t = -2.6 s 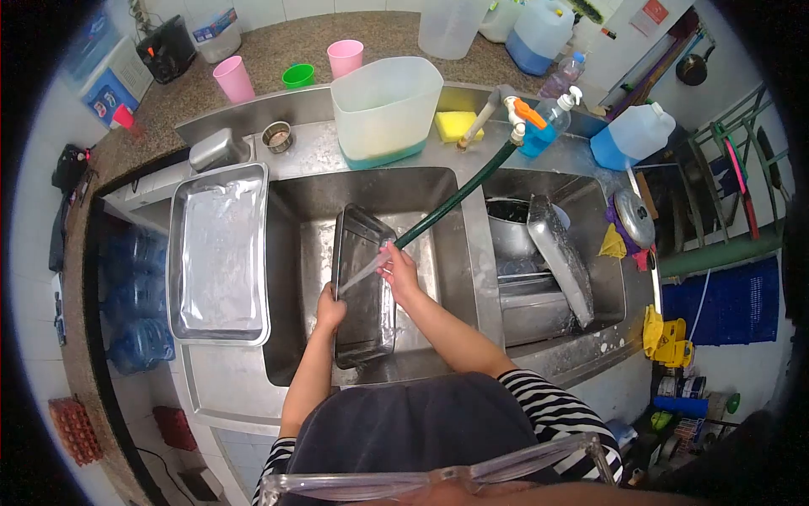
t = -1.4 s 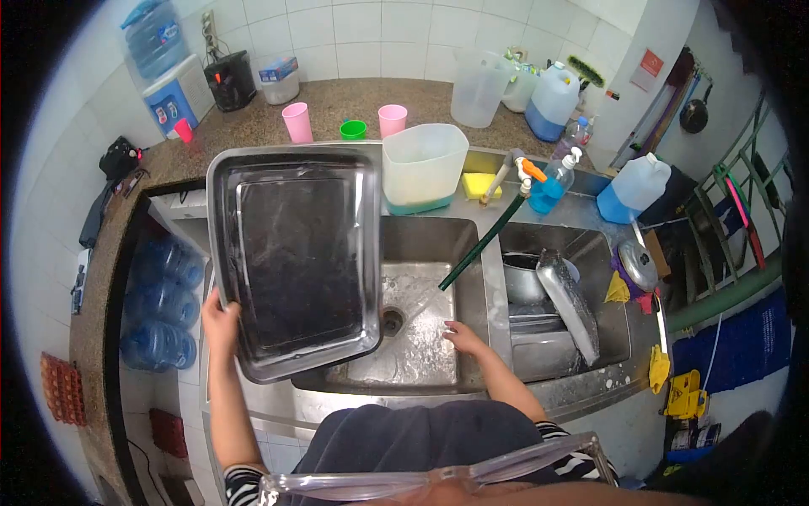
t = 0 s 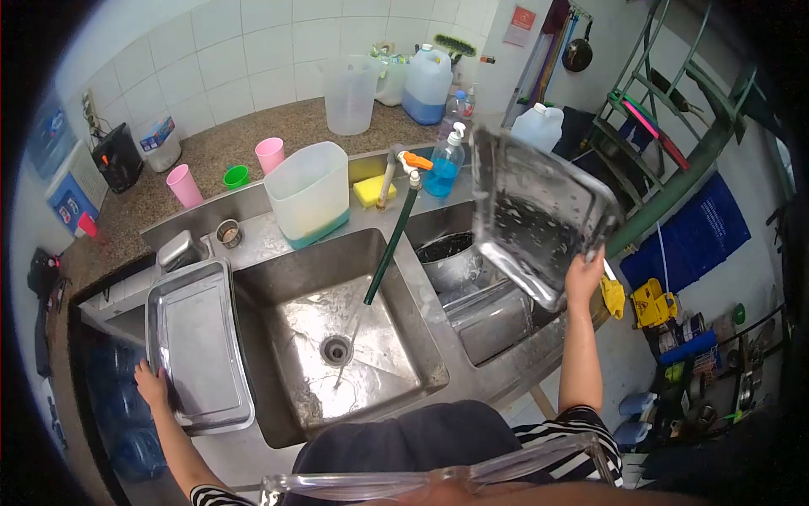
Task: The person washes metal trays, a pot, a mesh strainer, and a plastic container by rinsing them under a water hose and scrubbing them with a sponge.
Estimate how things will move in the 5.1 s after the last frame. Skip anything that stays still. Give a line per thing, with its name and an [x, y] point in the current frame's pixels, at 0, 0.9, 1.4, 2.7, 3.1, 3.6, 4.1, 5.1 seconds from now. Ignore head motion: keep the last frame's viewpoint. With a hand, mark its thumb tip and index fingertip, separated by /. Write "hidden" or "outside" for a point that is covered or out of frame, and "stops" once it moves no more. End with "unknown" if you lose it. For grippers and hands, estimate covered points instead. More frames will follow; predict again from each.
metal tray: [541, 218] [301, 346] [326, 352] [353, 356] [346, 360] [328, 368] [326, 368] [311, 347]
left hand: [159, 371]/[145, 361] [291, 425]/[267, 413] [311, 382]/[285, 376] [319, 399]/[317, 395] [312, 403]/[311, 399] [295, 413]/[294, 412] [293, 412]/[292, 413] [293, 398]/[290, 401]
right hand: [583, 259]/[595, 235] [347, 332]/[347, 337] [355, 294]/[356, 293] [341, 281]/[343, 281] [349, 280]/[356, 279] [349, 282]/[357, 278] [351, 284]/[360, 279] [365, 316]/[368, 316]

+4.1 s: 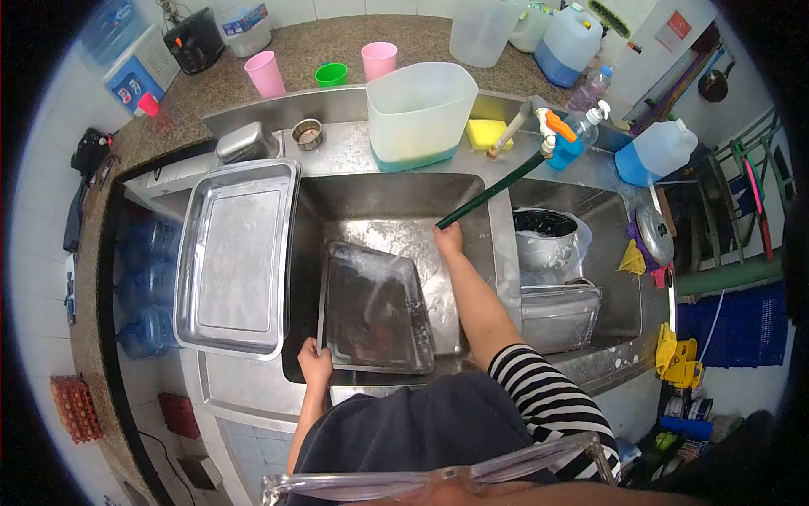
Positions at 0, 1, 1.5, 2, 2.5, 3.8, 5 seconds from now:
metal tray: [374, 310] [366, 284] [371, 285] [385, 283] [393, 277] [393, 282] [405, 316]
green water hose: [492, 192] [495, 212] [492, 213] [486, 211] [489, 210] [489, 209] [495, 206]
left hand: [323, 350]/[322, 351] [329, 336]/[325, 338] [336, 333]/[329, 339] [366, 336]/[358, 327] [381, 310]/[374, 316] [375, 317]/[375, 320] [367, 337]/[364, 323]
right hand: [432, 227]/[442, 224] [438, 272]/[440, 271] [434, 270]/[430, 271] [421, 260]/[417, 264] [425, 264]/[421, 269] [426, 264]/[423, 266] [384, 265]/[392, 250]

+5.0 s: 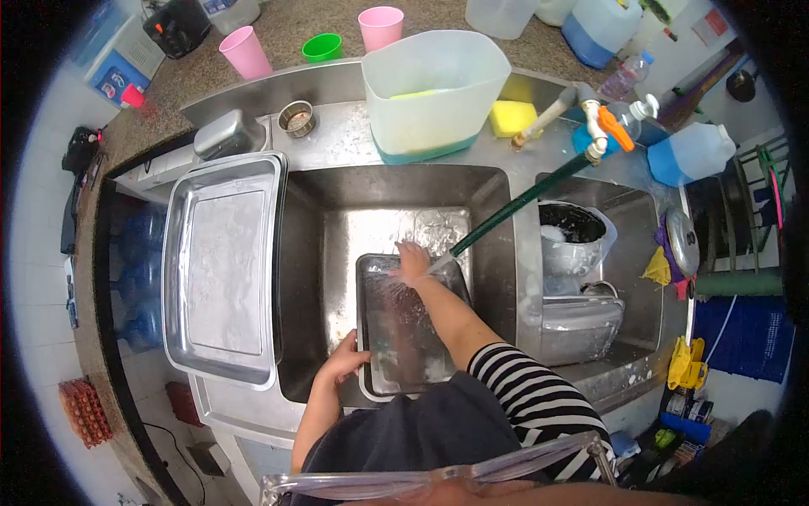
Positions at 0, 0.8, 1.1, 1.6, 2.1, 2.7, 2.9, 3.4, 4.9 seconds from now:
metal tray: [412, 326] [416, 324] [415, 320] [377, 281] [378, 304] [392, 314] [392, 312] stops
green water hose: [518, 204] [518, 204] [518, 204] [517, 199] [517, 190] [527, 210] [524, 211] [520, 221] [520, 189]
left hand: [370, 355]/[367, 336] [373, 358]/[366, 340] [373, 351]/[373, 338] [356, 345]/[363, 336] [356, 357]/[361, 346] [392, 358]/[400, 335] [393, 358]/[406, 332] [395, 365]/[410, 329] [373, 367]/[365, 317]
right hand: [390, 265]/[399, 248] [391, 264]/[406, 263] [402, 250]/[404, 251] [457, 258]/[469, 242] [449, 226]/[460, 222] [461, 264]/[467, 258] [457, 261]/[464, 257] [448, 271]/[452, 268] [458, 226]/[472, 216]

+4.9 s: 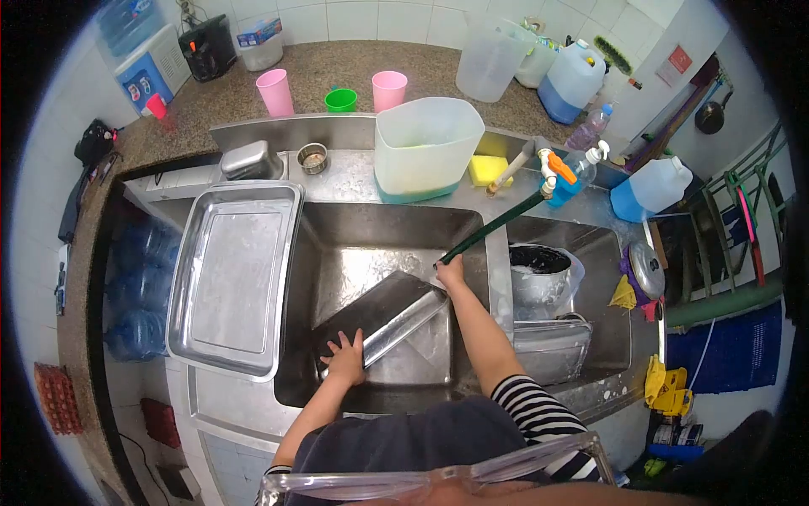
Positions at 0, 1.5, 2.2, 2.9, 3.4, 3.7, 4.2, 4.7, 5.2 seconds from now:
metal tray: [379, 323] [384, 298] [236, 265] [232, 271] stops
metal pot with black interior: [540, 275] [540, 275] [540, 275] [534, 275] [581, 279] [532, 316] [401, 335] [400, 338] [399, 350]
green water hose: [492, 226] [506, 267] [512, 278] [512, 278] [512, 278] [512, 278] [512, 278] [490, 240] [486, 238]
left hand: [362, 376]/[358, 331] [325, 370]/[325, 341] [169, 323]/[173, 303] [174, 303]/[176, 292] [167, 293]/[159, 280] [265, 363]/[268, 347] [376, 349]/[358, 330] [365, 346]/[356, 334] [367, 327]/[362, 324]
right hand: [440, 262]/[452, 254] [448, 309]/[454, 305] [531, 335]/[528, 327] [537, 288]/[541, 274] [611, 292]/[614, 291] [576, 370]/[600, 343] [384, 376]/[390, 369] [437, 297]/[432, 295] [426, 277]/[426, 277]

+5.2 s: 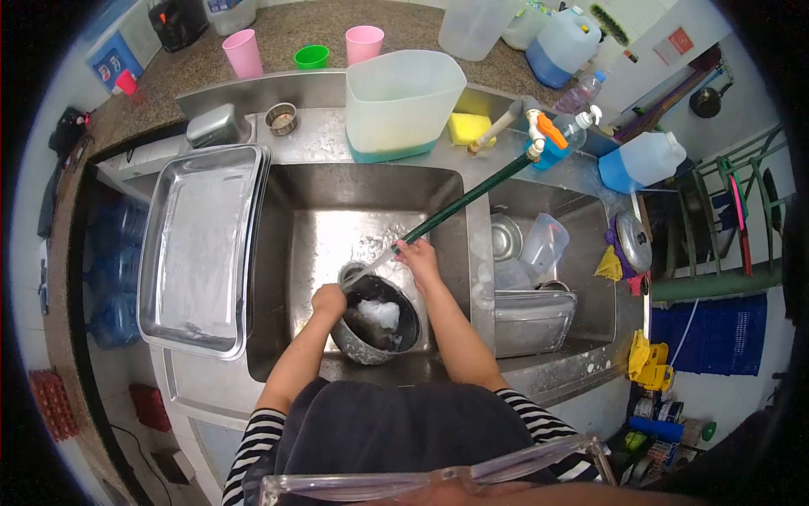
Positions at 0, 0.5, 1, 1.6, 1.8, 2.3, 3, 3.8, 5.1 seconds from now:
metal pot with black interior: [375, 318] [375, 302] [376, 304] [366, 309] [362, 313] [377, 313] [361, 308] [375, 295] [358, 270]
left hand: [341, 295]/[336, 291] [355, 295]/[359, 289] [380, 332]/[380, 329] [353, 324]/[360, 325] [323, 301]/[330, 287] [327, 309]/[327, 301] [312, 298]/[312, 294] [335, 284]/[337, 279] [337, 274]/[336, 277]
right hand: [401, 241]/[402, 241] [412, 243]/[418, 240] [404, 244]/[409, 241] [417, 251]/[422, 249] [411, 254]/[415, 252] [413, 248]/[418, 246] [416, 252]/[422, 254] [389, 281]/[403, 261] [345, 305]/[346, 297]

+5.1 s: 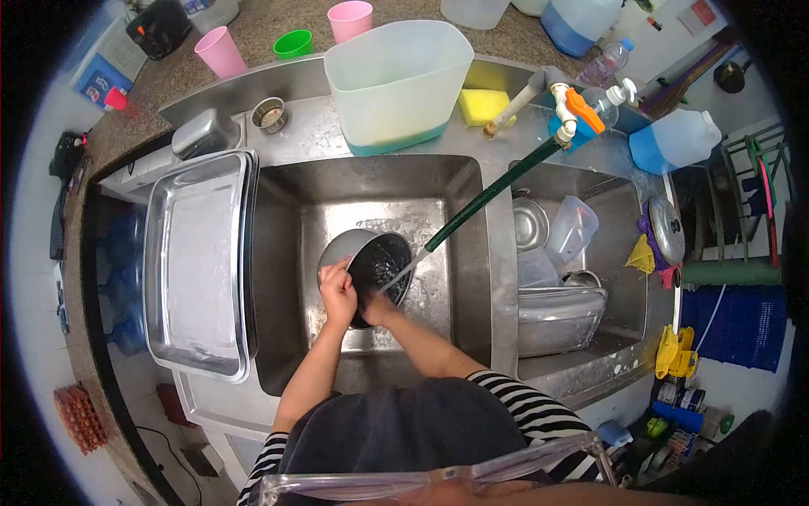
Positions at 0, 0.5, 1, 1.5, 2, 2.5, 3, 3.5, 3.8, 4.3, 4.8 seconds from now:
metal pot with black interior: [368, 273] [372, 275] [370, 275] [367, 274] [365, 285] [366, 266] [379, 292] [380, 304] [342, 264] [329, 238] [344, 298]
left hand: [343, 282]/[342, 286] [339, 281]/[338, 285] [336, 281]/[337, 280] [321, 282]/[327, 261] [358, 311]/[349, 294] [378, 313]/[378, 312] [378, 280]/[369, 281] [328, 273]/[337, 285] [336, 269]/[321, 274] [349, 275]/[346, 272] [284, 298]/[300, 296]
right hand: [359, 307]/[360, 297] [367, 312]/[374, 299] [350, 322]/[348, 321] [350, 289]/[342, 298] [439, 235]/[436, 230] [420, 261]/[417, 254] [405, 254]/[404, 250] [424, 264]/[424, 258] [425, 288]/[428, 274] [550, 300]/[556, 293] [456, 244]/[476, 237]

